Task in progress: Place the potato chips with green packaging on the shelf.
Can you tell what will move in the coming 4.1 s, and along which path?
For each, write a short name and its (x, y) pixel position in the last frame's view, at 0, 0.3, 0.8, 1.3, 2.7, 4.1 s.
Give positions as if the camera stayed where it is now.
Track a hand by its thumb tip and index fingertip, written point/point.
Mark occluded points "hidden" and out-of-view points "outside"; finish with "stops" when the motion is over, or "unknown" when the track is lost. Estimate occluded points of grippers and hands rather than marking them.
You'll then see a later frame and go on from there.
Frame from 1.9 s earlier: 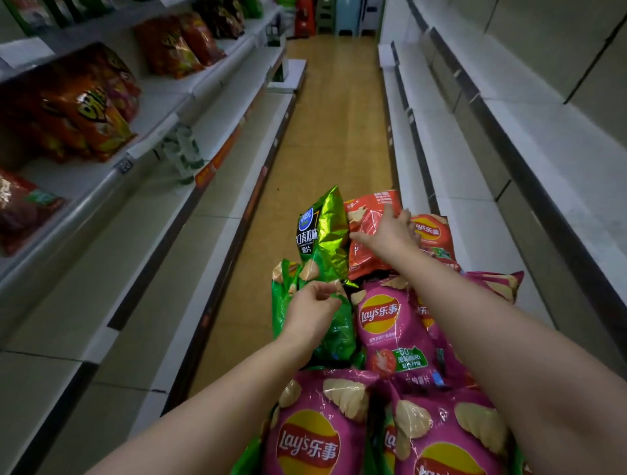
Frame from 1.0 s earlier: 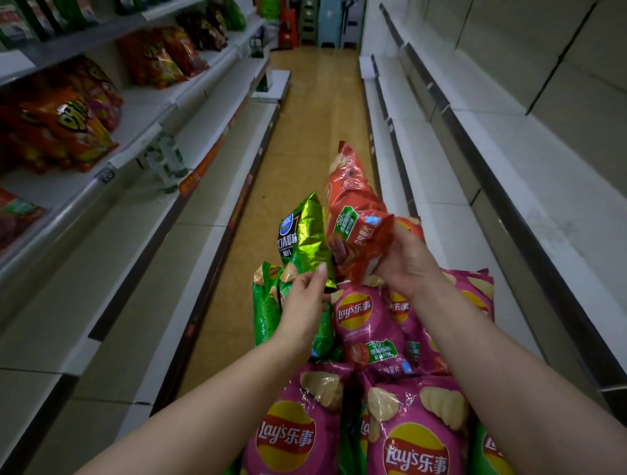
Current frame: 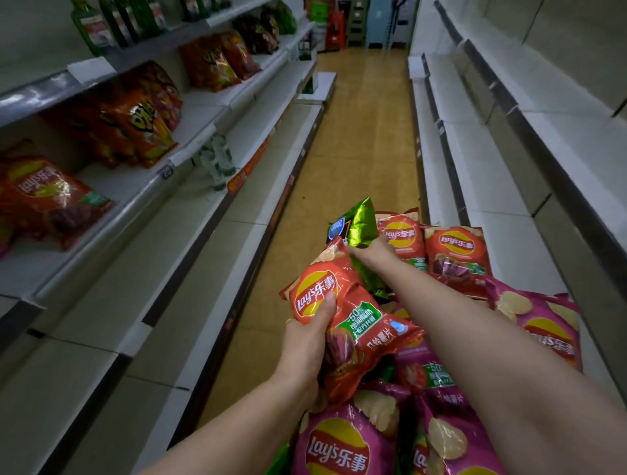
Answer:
red Lay's chip bag: (345, 315) (348, 317) (381, 320) (398, 318) (396, 392) (396, 392)
green cucumber-flavor Copico chip bag: (358, 235) (357, 236) (445, 217) (562, 240) hidden hidden
left hand: (336, 291)/(342, 306) (339, 293)/(343, 309) (385, 289)/(370, 304) (410, 299)/(370, 307) unknown
right hand: (338, 243)/(385, 234) (354, 248)/(386, 242) (452, 214)/(462, 216) (582, 243)/(570, 239) unknown

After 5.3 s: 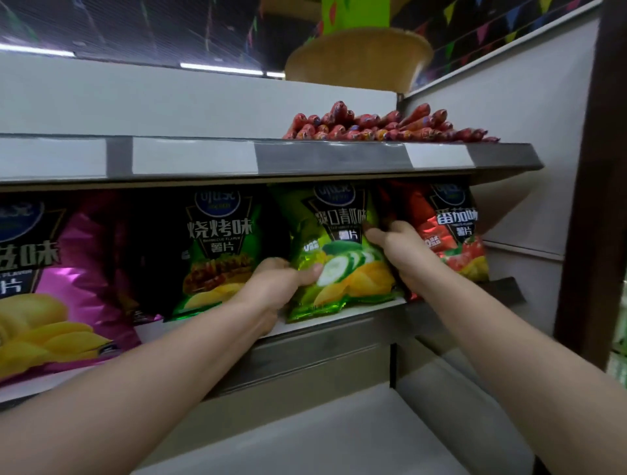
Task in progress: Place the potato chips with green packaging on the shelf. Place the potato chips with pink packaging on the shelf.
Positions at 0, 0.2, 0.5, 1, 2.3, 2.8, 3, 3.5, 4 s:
left hand: (325, 268)/(311, 272) (326, 277)/(310, 272) (328, 277)/(312, 270) (325, 289)/(289, 264) unknown
right hand: (365, 231)/(368, 230) (363, 233)/(365, 232) (367, 235)/(371, 235) (359, 237)/(359, 207) unknown

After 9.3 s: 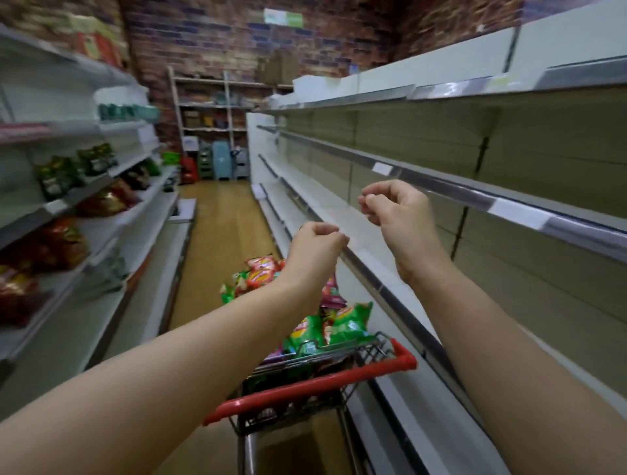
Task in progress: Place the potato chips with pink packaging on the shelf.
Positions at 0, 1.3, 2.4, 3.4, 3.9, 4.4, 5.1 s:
pink Lay's chip bag: hidden (269, 346) (378, 257) hidden hidden hidden hidden
left hand: (342, 237)/(339, 231) (263, 323)/(259, 333) (365, 259)/(357, 253) unknown
right hand: (368, 198)/(358, 195) (263, 326)/(281, 324) (394, 255)/(397, 241) unknown

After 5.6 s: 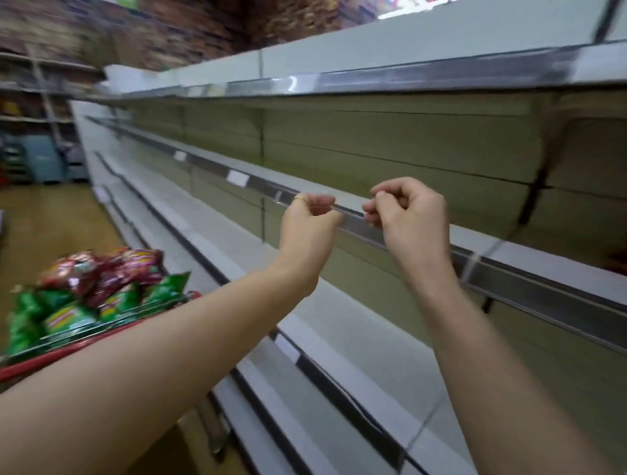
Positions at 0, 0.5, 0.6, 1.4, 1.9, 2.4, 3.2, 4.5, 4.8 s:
pink Lay's chip bag: (140, 266) (140, 266) (140, 266) (140, 266) (142, 257) (144, 261) (117, 223) (181, 163) (330, 180)
left hand: (337, 218)/(335, 201) (124, 189)/(122, 178) (113, 186)/(110, 177) (107, 224)/(103, 222) (114, 256)/(115, 256) (125, 265)/(121, 269) (117, 225)/(118, 233) (185, 170)/(219, 175) (344, 182)/(363, 193)
right hand: (381, 197)/(367, 193) (149, 181)/(133, 181) (135, 181)/(120, 180) (129, 217)/(122, 217) (140, 252)/(146, 253) (135, 271)/(159, 261) (128, 210)/(128, 216) (216, 153)/(238, 163) (374, 160)/(382, 184)

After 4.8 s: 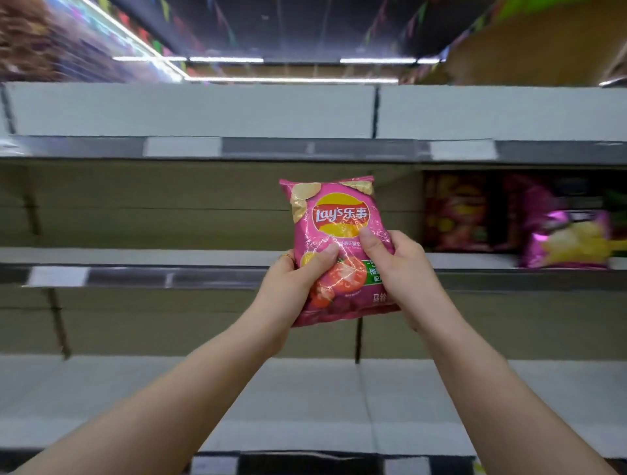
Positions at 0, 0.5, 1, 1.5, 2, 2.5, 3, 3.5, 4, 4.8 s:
pink Lay's chip bag: (340, 250) (501, 224) (484, 217) (492, 214) (499, 214) hidden hidden hidden hidden hidden
left hand: (340, 247)/(330, 251) (498, 224)/(475, 228) (477, 233)/(449, 234) (478, 228)/(449, 228) (416, 236)/(397, 225) (106, 318)/(109, 309) outside outside outside outside
right hand: (357, 223)/(360, 240) (505, 204)/(496, 217) (489, 225)/(485, 227) (490, 229)/(493, 215) (433, 195)/(423, 188) (138, 249)/(117, 254) outside outside outside outside

